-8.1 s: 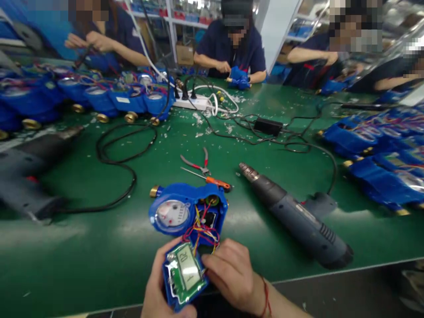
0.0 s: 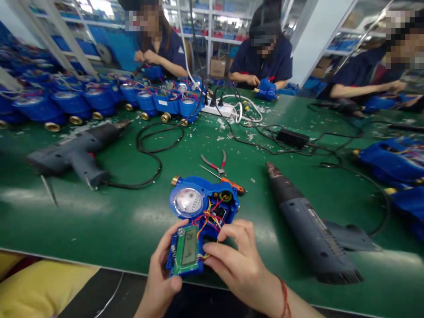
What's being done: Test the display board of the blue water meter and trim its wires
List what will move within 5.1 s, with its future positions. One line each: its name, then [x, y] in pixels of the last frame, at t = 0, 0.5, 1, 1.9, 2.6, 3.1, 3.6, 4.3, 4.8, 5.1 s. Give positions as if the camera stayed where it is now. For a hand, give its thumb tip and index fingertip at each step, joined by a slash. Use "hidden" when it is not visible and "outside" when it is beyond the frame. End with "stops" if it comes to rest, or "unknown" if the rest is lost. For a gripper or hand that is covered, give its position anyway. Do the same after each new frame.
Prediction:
green LCD display board in blue holder: [186, 250] [191, 254] [194, 257] [199, 260] [200, 261] [202, 261] [203, 261] [204, 259] stops
left hand: [178, 281]/[183, 224] [189, 280]/[184, 231] [189, 278]/[189, 235] [192, 268]/[193, 240] [196, 270]/[196, 240] [201, 269]/[198, 238] [201, 269]/[197, 237] [203, 272]/[196, 237] [214, 271]/[193, 236] [212, 273]/[192, 235]
right hand: [212, 253]/[208, 251] [213, 259]/[208, 253] [217, 257]/[212, 253] [222, 256]/[214, 258] [219, 253]/[217, 254] [222, 252]/[219, 252] [226, 245]/[220, 245] [230, 252]/[219, 251] [231, 253]/[219, 254] [233, 252]/[219, 250]

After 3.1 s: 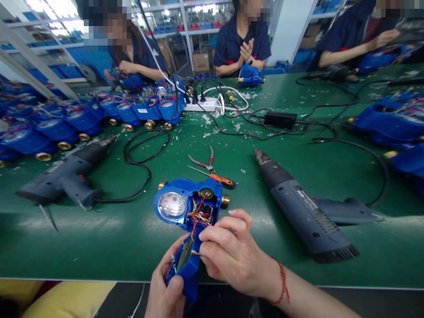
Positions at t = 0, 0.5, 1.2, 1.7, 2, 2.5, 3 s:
green LCD display board in blue holder: [186, 262] [188, 263] [188, 261] [185, 259] [184, 260] [186, 261] [181, 272]
left hand: [181, 272]/[187, 240] [183, 271]/[188, 238] [186, 273]/[187, 238] [194, 272]/[180, 238] [193, 273]/[179, 238] [182, 271]/[190, 238] [167, 256]/[188, 240]
right hand: [206, 250]/[201, 251] [209, 243]/[202, 244] [210, 250]/[200, 251] [211, 251]/[202, 253] [213, 250]/[202, 249] [218, 244]/[205, 239] [367, 200]/[367, 186]

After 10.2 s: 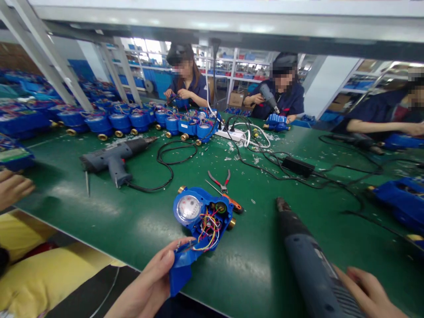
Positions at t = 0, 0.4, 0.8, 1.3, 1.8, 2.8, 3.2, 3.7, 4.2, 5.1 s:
green LCD display board in blue holder: [182, 263] [185, 260] [183, 251] [182, 250] [180, 250] [177, 254] [180, 254] [188, 260] [194, 258] [192, 263]
left hand: [174, 247]/[189, 242] [176, 250]/[187, 239] [175, 251]/[189, 238] [177, 258]/[187, 244] [178, 258]/[186, 244] [168, 239]/[188, 241] [173, 241]/[189, 244] [177, 251]/[189, 252] [177, 248]/[196, 242] [177, 243]/[200, 248]

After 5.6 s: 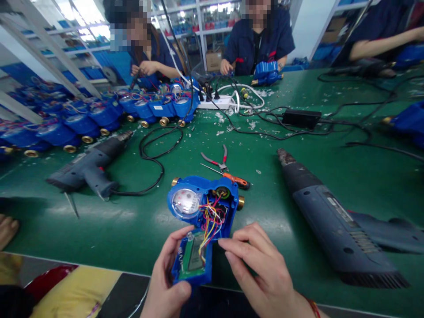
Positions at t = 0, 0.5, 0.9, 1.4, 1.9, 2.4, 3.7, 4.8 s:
green LCD display board in blue holder: [193, 257] [198, 255] [203, 253] [204, 254] [204, 253] [201, 255] [197, 252] [198, 250]
left hand: [187, 282]/[190, 232] [217, 274]/[181, 235] [219, 266]/[185, 236] [221, 267]/[187, 234] [220, 271]/[189, 231] [221, 268]/[191, 227] [188, 288]/[185, 224] [189, 283]/[181, 226]
right hand: [233, 251]/[220, 245] [217, 250]/[211, 241] [216, 235]/[218, 249] [216, 233]/[218, 245] [227, 263]/[209, 254] [213, 261]/[192, 253] [200, 276]/[191, 259] [205, 271]/[197, 270]

